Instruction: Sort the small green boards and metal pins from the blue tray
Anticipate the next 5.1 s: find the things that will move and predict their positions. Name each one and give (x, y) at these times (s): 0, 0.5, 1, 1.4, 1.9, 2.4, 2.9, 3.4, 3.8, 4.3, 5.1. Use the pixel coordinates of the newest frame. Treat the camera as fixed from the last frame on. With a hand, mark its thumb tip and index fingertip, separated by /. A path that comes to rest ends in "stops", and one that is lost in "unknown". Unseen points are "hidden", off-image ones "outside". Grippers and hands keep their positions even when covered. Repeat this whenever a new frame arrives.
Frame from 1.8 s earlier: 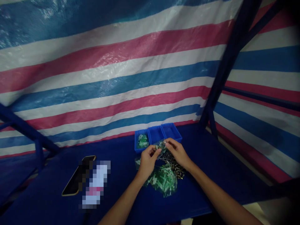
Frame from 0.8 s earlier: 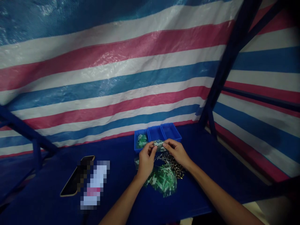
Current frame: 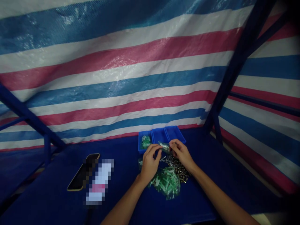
small clear bag of green boards: (165, 148) (146, 138) (147, 140) stops
small clear bag of green boards: hidden (150, 163) (150, 163) (150, 163) (150, 163) (158, 155) (162, 151) stops
left hand: (160, 150)/(163, 147) (142, 139)/(146, 134) (146, 140)/(147, 138) (151, 157)/(152, 151) (152, 165)/(152, 158) (162, 158)/(161, 150) (160, 151)/(157, 144) (159, 150)/(161, 146) (161, 150)/(161, 154) (160, 149)/(159, 143) (161, 151)/(160, 144)
right hand: (170, 143)/(170, 145) (171, 143)/(170, 144) (165, 153)/(164, 154) (165, 153)/(163, 154) (165, 152)/(163, 154) (164, 154)/(162, 151) (167, 148)/(169, 148) (166, 149)/(164, 148) (166, 148)/(168, 146) (168, 146)/(167, 145) (167, 148)/(168, 148)

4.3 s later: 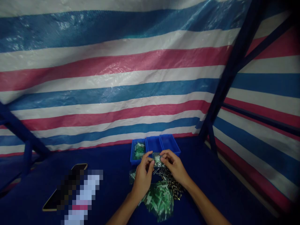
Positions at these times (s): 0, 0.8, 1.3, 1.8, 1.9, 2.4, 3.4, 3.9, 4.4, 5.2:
small clear bag of green boards: (157, 160) (157, 162) (158, 163) (154, 159) (147, 154) (141, 150) (138, 152) stops
small clear bag of green boards: hidden hidden hidden hidden hidden (136, 177) (136, 174) (149, 168) (156, 166) (156, 160)
left hand: (153, 161)/(153, 153) (155, 163)/(154, 155) (155, 165)/(157, 161) (150, 161)/(151, 156) (144, 156)/(147, 153) (140, 149)/(144, 147) (138, 176)/(135, 167) (154, 172)/(153, 166) (151, 165)/(156, 159) (149, 162)/(152, 153)
right hand: (162, 157)/(161, 156) (161, 159)/(162, 159) (162, 159)/(159, 160) (162, 158)/(162, 161) (164, 155)/(163, 158) (166, 153)/(164, 155) (165, 156)/(164, 158) (157, 166)/(157, 162) (162, 159)/(160, 159) (161, 161)/(163, 156)

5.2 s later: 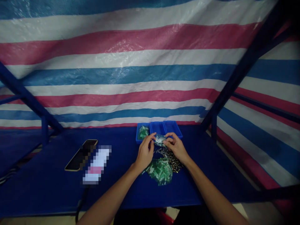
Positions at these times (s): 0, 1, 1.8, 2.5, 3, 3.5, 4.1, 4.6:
small clear bag of green boards: (159, 140) (159, 141) (144, 132) stops
small clear bag of green boards: hidden hidden hidden hidden (154, 162) (156, 156) (159, 142) (160, 141)
left hand: (154, 141)/(157, 134) (155, 142)/(159, 139) (143, 139)/(147, 137) (146, 138)/(149, 134) (147, 139)/(151, 136) (150, 140)/(154, 138) (154, 143)/(157, 138) (156, 145)/(160, 140)
right hand: (164, 141)/(166, 138) (164, 141)/(165, 139) (164, 140)/(163, 140) (155, 164)/(157, 159) (155, 165)/(151, 159) (154, 164)/(153, 153) (161, 144)/(161, 140) (164, 141)/(163, 140)

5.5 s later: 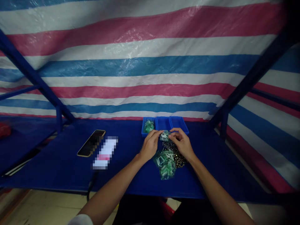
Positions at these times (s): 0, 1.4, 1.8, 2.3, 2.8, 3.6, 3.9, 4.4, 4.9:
small clear bag of green boards: (165, 136) (150, 127) stops
small clear bag of green boards: (149, 157) (149, 157) (149, 157) (151, 158) (157, 153) (166, 137) (166, 134) (165, 135) (165, 136)
left hand: (159, 136)/(165, 131) (146, 127)/(148, 126) (148, 130)/(149, 131) (146, 129)/(148, 126) (149, 130)/(152, 127) (161, 140)/(165, 134) (160, 135)/(161, 134) (158, 135)/(162, 131) (160, 136)/(161, 130)
right hand: (170, 135)/(170, 132) (166, 139)/(165, 141) (154, 161)/(151, 152) (151, 162)/(146, 156) (154, 156)/(152, 153) (169, 133)/(169, 135) (169, 136)/(167, 134) (169, 135)/(166, 134) (169, 134)/(169, 132)

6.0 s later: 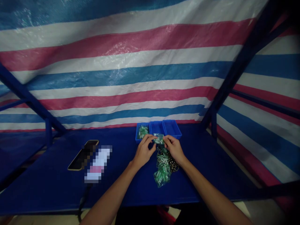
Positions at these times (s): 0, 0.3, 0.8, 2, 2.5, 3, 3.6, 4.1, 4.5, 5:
small clear bag of green boards: (158, 139) (146, 131) (145, 132) stops
small clear bag of green boards: hidden hidden (161, 149) (161, 147) (159, 147) (157, 146) (159, 148) (158, 148) (159, 148) (154, 145)
left hand: (156, 144)/(158, 138) (146, 134)/(148, 130) (145, 131)/(146, 128) (154, 151)/(160, 144) (155, 149)/(157, 148) (153, 147)/(152, 140) (155, 147)/(157, 149) (153, 147)/(157, 141) (155, 147)/(156, 149) (149, 144)/(150, 139)
right hand: (164, 136)/(165, 145) (163, 137)/(161, 141) (160, 141)/(159, 145) (164, 146)/(166, 146) (164, 147)/(161, 148) (163, 146)/(161, 146) (164, 145)/(162, 146) (163, 147)/(161, 144) (163, 145)/(162, 150) (166, 145)/(165, 150)

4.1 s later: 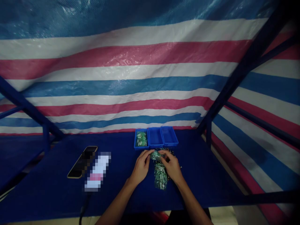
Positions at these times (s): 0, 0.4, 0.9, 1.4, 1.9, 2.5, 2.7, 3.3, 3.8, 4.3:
small clear bag of green boards: (156, 156) (157, 156) (152, 152) (144, 139) stops
left hand: (151, 156)/(154, 149) (153, 156)/(154, 157) (147, 153)/(148, 148) (142, 135)/(143, 135) (144, 140)/(147, 137) (151, 157)/(155, 151) (154, 159)/(153, 146) (150, 158)/(154, 153) (152, 157)/(154, 157) (151, 156)/(151, 150)
right hand: (160, 156)/(159, 152) (161, 154)/(159, 158) (164, 153)/(162, 158) (172, 154)/(170, 156) (167, 156)/(167, 153) (163, 151)/(160, 151) (165, 153)/(161, 150) (166, 158)/(160, 152) (163, 157)/(160, 155) (164, 158)/(160, 151)

